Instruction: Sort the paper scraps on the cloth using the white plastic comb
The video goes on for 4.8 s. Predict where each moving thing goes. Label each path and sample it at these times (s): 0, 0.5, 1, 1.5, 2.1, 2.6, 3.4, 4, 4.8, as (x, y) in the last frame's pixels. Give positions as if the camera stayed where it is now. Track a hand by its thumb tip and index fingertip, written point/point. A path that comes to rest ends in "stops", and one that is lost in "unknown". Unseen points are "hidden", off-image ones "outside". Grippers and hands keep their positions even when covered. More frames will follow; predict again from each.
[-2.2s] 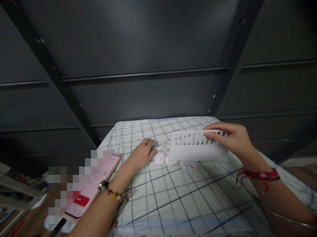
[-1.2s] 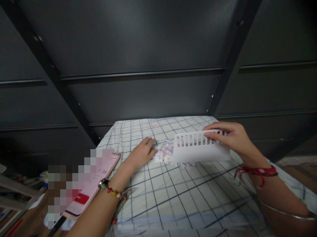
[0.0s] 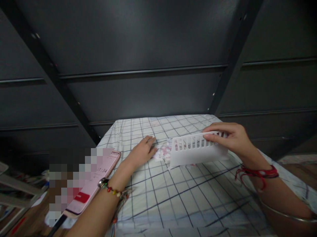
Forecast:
white slotted plastic comb: (199, 149) (202, 151) (207, 151) (199, 148) (202, 147) (209, 149) (213, 156) (208, 156) (242, 181)
pile of white and pink paper scraps: (167, 152) (169, 151) (172, 151) (168, 152) (169, 151) (173, 151) (175, 153) stops
left hand: (156, 148)/(156, 140) (156, 148)/(157, 140) (156, 148)/(158, 140) (156, 148)/(158, 140) (156, 148)/(157, 140) (161, 151)/(162, 140) (168, 176)/(173, 149) (170, 177)/(175, 150) (159, 193)/(164, 161)
right hand: (203, 135)/(204, 136) (206, 136)/(206, 137) (211, 136)/(212, 136) (205, 135)/(206, 137) (207, 135)/(207, 135) (212, 136)/(213, 135) (216, 139)/(216, 138) (212, 141)/(214, 140) (272, 182)/(261, 176)

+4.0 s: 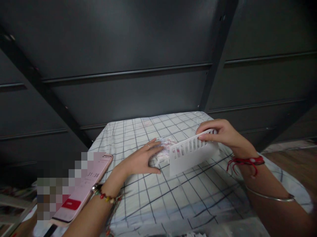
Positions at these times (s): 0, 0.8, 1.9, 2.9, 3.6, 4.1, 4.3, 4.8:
white slotted plastic comb: (194, 152) (221, 173) outside outside outside outside outside outside
left hand: (161, 175)/(165, 149) (150, 192)/(154, 160) (126, 221)/(129, 188) (126, 220)/(129, 188) (129, 214)/(134, 190) outside outside outside
right hand: (196, 138)/(198, 137) (244, 171)/(236, 167) unknown

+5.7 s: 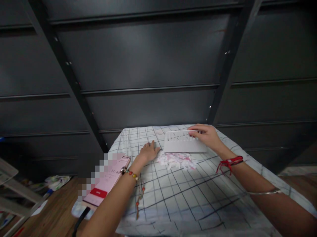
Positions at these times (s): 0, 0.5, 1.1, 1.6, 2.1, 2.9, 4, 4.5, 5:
white slotted plastic comb: (185, 142) (191, 144) (190, 147) (194, 154) (189, 151) (194, 152) stops
pile of white and pink paper scraps: (177, 161) (176, 160) (173, 161) (170, 157) (167, 157) (169, 156) stops
left hand: (159, 146)/(154, 141) (160, 149)/(156, 141) (160, 150)/(156, 142) (160, 151)/(155, 144) stops
right hand: (189, 131)/(187, 131) (191, 132)/(190, 132) (192, 136)/(192, 136) (193, 139)/(193, 139) (191, 137)/(191, 138) (194, 139)/(194, 139) (193, 142)/(194, 143) stops

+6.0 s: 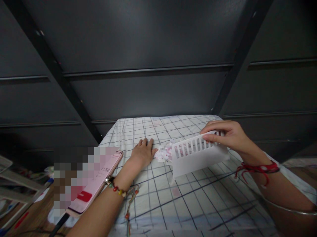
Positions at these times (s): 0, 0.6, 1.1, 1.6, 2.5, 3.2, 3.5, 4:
white slotted plastic comb: (200, 154) (200, 150) (197, 156) (196, 160) (196, 158) (193, 153) (193, 158) (191, 161)
right hand: (201, 137)/(201, 138) (201, 134)/(202, 134) (199, 138)/(200, 139) (198, 140)/(199, 141) (199, 139)/(199, 140) (197, 138)/(198, 140) (197, 142)/(197, 143) (195, 145)/(195, 146)

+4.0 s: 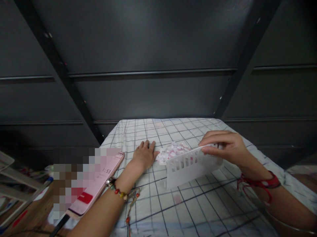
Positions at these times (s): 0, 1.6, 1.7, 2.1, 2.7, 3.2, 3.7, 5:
white slotted plastic comb: (195, 165) (192, 159) (191, 158) (189, 154) (189, 154) (193, 150) (195, 153) (195, 149)
pile of white and pink paper scraps: (172, 152) (164, 152) (164, 152) (176, 168) (177, 169) (178, 168) (179, 170) (177, 168)
left hand: (158, 150)/(154, 142) (156, 150)/(154, 142) (156, 151)/(154, 142) (156, 151)/(154, 142) (158, 163)/(158, 154) (157, 176)/(157, 173) (164, 171)/(162, 172) (160, 176)/(160, 171)
right hand: (199, 149)/(199, 150) (198, 146)/(198, 147) (197, 145)/(197, 146) (198, 141)/(197, 143) (198, 140)/(197, 143) (201, 137)/(201, 138) (201, 138)/(200, 140) (201, 133)/(201, 134)

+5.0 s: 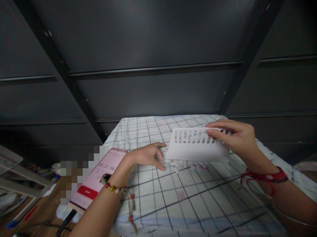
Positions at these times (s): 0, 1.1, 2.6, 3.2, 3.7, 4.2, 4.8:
white slotted plastic comb: (199, 145) (190, 157) (206, 147) (210, 145) (215, 149) (214, 154) (199, 152)
pile of white and pink paper scraps: (181, 164) (171, 154) (171, 153) (176, 153) (178, 152) (178, 151) (170, 151)
left hand: (164, 172)/(163, 168) (155, 163)/(153, 158) (161, 150)/(156, 148) (163, 147)/(162, 150) (166, 149)/(163, 150) stops
right hand: (205, 129)/(205, 130) (198, 141)/(198, 144) (210, 131)/(209, 133) (214, 130)/(213, 130) (218, 134)/(218, 135) (216, 137)/(216, 138) (207, 137)/(206, 138)

